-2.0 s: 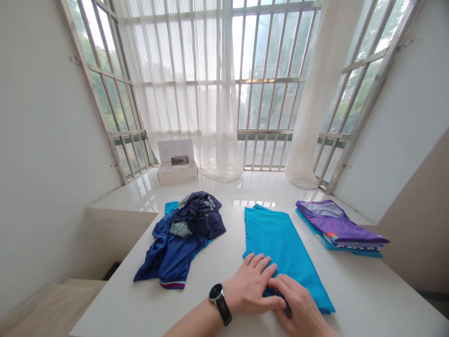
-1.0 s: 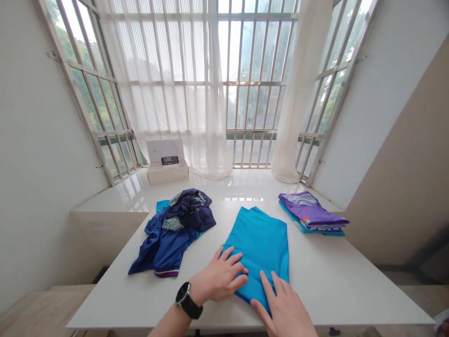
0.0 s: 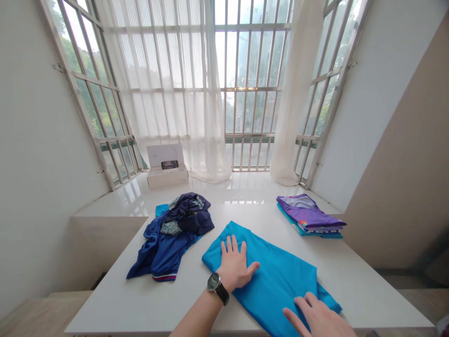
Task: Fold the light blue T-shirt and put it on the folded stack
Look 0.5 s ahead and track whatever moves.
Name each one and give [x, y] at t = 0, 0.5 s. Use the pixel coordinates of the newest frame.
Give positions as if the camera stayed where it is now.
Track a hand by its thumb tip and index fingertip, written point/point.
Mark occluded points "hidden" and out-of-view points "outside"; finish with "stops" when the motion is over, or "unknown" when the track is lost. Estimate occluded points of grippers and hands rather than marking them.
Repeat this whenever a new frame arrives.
light blue T-shirt: [270, 278] [261, 258]
left hand: [258, 259]/[244, 241] [263, 246]/[260, 227]
right hand: [285, 305]/[289, 306] [268, 285]/[269, 264]

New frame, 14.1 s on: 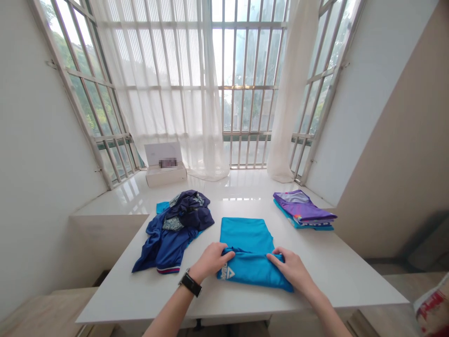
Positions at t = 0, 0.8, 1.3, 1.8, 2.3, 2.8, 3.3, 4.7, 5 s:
light blue T-shirt: [249, 249] [247, 246] [246, 246] [250, 250] [242, 250] [249, 257] [248, 268] [247, 255] [248, 251]
left hand: [234, 251]/[225, 260] [242, 261]/[243, 246] [250, 278]/[245, 250] [237, 270]/[237, 248] [260, 309]/[257, 283] [239, 297]/[241, 280] [242, 302]/[243, 297] [261, 287]/[257, 257] [245, 271]/[254, 256]
right hand: [267, 252]/[271, 258] [258, 256]/[258, 243] [254, 271]/[253, 249] [254, 284]/[259, 261] [275, 252]/[260, 242] unknown

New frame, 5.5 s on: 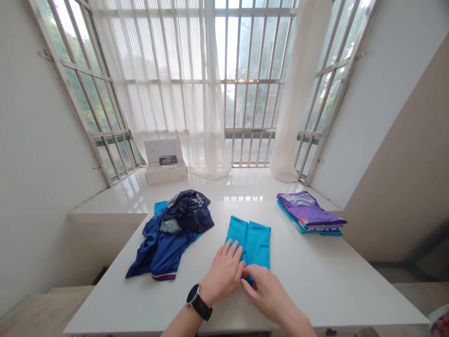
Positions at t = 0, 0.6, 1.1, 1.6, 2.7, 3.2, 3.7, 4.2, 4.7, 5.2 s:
light blue T-shirt: [248, 248] [249, 258] [252, 255] [252, 255] [249, 255] [250, 257] [249, 258] [249, 258] [247, 259] [253, 257]
left hand: [242, 263]/[242, 246] [226, 255]/[234, 240] [218, 252]/[222, 252] [220, 258]/[224, 257] [220, 245]/[222, 247] [220, 248]/[223, 251] [219, 249]/[223, 251] [219, 248]/[223, 249] [224, 248]/[227, 249] [260, 263]/[253, 240]
right hand: [245, 274]/[244, 280] [240, 281]/[240, 281] [233, 259]/[229, 260] [233, 259]/[230, 261] [240, 249]/[236, 245] [265, 247]/[259, 244] [266, 246]/[261, 247] [264, 249]/[261, 250] stops

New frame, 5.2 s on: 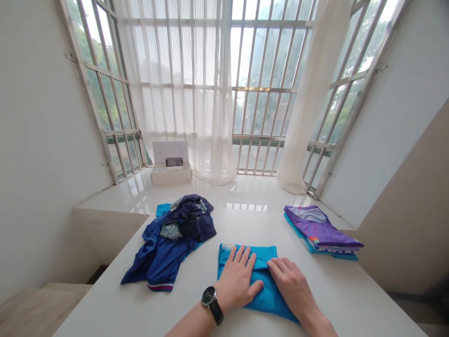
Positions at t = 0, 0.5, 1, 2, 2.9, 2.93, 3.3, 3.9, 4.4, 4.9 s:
left hand: [264, 285]/[257, 256] [264, 289]/[261, 257] [236, 277]/[234, 253] [226, 266]/[226, 265] [222, 267]/[227, 265] [222, 267]/[227, 265] [247, 266]/[247, 253] [260, 278]/[257, 256] [257, 277]/[255, 257] [255, 277]/[253, 256]
right hand: [272, 269]/[266, 269] [253, 266]/[253, 251] unknown

